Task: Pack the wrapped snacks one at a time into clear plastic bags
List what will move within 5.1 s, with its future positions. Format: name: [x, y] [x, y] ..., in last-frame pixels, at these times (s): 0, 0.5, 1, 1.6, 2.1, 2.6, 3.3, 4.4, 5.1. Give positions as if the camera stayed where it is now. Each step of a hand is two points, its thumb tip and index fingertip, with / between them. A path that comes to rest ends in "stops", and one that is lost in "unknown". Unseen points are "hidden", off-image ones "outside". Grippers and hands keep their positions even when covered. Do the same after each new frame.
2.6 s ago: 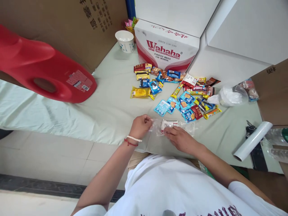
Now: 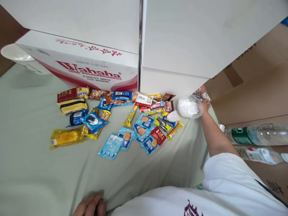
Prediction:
clear plastic bag: hidden hidden [197, 111] [138, 173] [134, 174] [138, 169] [144, 169] [143, 183] [126, 172]
right hand: [201, 99]/[205, 98] [209, 91]/[206, 91] [196, 112]/[194, 110] [151, 163]/[154, 160] [145, 165]/[149, 159] [142, 173]/[145, 167] [152, 164]/[155, 161] [152, 182]/[151, 180] [152, 166]/[153, 164]

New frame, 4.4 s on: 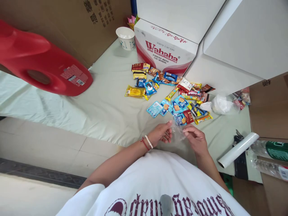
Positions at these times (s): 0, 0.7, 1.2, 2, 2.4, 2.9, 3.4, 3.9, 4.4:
clear plastic bag: [178, 132] [167, 122] [164, 130] [158, 132] [162, 135] [163, 134] [169, 134] [163, 135] [158, 138]
yellow wrapped cake: [135, 92] [135, 92] [135, 92] [135, 92] [135, 92] [135, 92] [135, 92] [131, 90] [160, 131]
left hand: [173, 121]/[171, 132] [156, 127]/[149, 128] [158, 137]/[159, 130] [142, 126]/[137, 118] [159, 120]/[156, 117] [143, 118]/[137, 114] [152, 138]/[151, 121] [150, 145]/[151, 122] [148, 142]/[148, 119]
right hand: [185, 133]/[183, 132] [185, 126]/[185, 127] [168, 130]/[168, 119] [178, 125]/[179, 128] [180, 129]/[179, 129] [184, 129]/[183, 131] [193, 122]/[194, 123] [133, 94]/[133, 88] [163, 136]/[158, 127]

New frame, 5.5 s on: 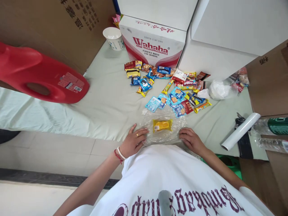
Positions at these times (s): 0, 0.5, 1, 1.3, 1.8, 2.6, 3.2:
clear plastic bag: [163, 128] [163, 123] [164, 124] [163, 124] [159, 123] [157, 120] [172, 125]
yellow wrapped cake: [162, 125] [162, 125] [162, 125] [162, 125] [157, 124] [157, 120] [172, 125]
left hand: [143, 141]/[147, 141] [143, 122]/[142, 120] [147, 118]/[146, 119] [145, 118]/[145, 120] [143, 117]/[142, 119] [161, 127]/[163, 126] [170, 127]/[171, 123]
right hand: [183, 140]/[179, 138] [179, 115]/[181, 114] [161, 106]/[160, 107] [160, 111]/[160, 111] [162, 132]/[153, 129] [165, 121]/[161, 121] [166, 131]/[168, 120]

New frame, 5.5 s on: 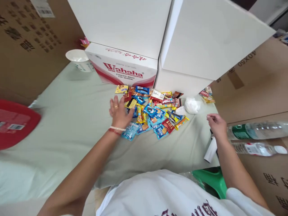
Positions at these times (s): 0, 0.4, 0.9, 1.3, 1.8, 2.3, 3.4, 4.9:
clear plastic bag: [181, 110] [181, 110] [154, 144] [146, 145] [151, 147] [140, 150] [127, 149] [143, 155]
left hand: [134, 109]/[126, 100] [89, 179]/[90, 178] [152, 153]/[152, 152] [141, 149]/[141, 152] [137, 155]/[135, 143] [124, 144]/[125, 147] [113, 153]/[109, 166] unknown
right hand: [207, 116]/[208, 115] [184, 114]/[183, 113] [153, 148]/[157, 150] [152, 146]/[154, 145] [162, 140]/[163, 141] [160, 135]/[161, 137] [139, 152]/[134, 153] [161, 134]/[164, 136]

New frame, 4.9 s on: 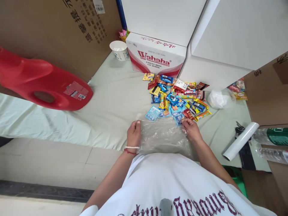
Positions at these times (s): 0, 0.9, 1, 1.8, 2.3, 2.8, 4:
clear plastic bag: [163, 135] [168, 136] [169, 134] [166, 137] [168, 137] [165, 127] [162, 129]
white and red snack packet: [180, 86] [183, 84] [186, 87] [164, 130] [164, 130] [164, 130] [160, 130]
right hand: [181, 120]/[183, 123] [182, 89]/[186, 81] [182, 95]/[187, 85] [180, 152]/[176, 150] [183, 146]/[180, 147] [180, 113]/[179, 114] [167, 136]/[158, 136]

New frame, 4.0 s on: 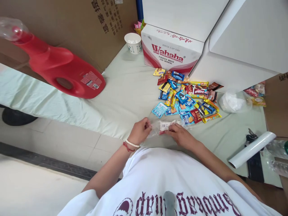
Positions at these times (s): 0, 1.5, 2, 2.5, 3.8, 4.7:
clear plastic bag: [167, 126] [242, 117] [243, 101] [244, 96] hidden hidden
white and red snack packet: [166, 127] [242, 116] [244, 100] [245, 95] [238, 99] [238, 99]
clear plastic bag: hidden hidden hidden hidden [171, 127] [178, 120]
left hand: [152, 126]/[152, 127] [161, 127]/[158, 121] [150, 131]/[149, 130] [150, 131]/[149, 130] [170, 129]/[169, 131] [163, 127]/[162, 131]
right hand: [172, 134]/[163, 132] [244, 118]/[255, 112] [250, 97]/[248, 99] [258, 87]/[256, 91] [179, 126]/[180, 126] [178, 125]/[180, 124]

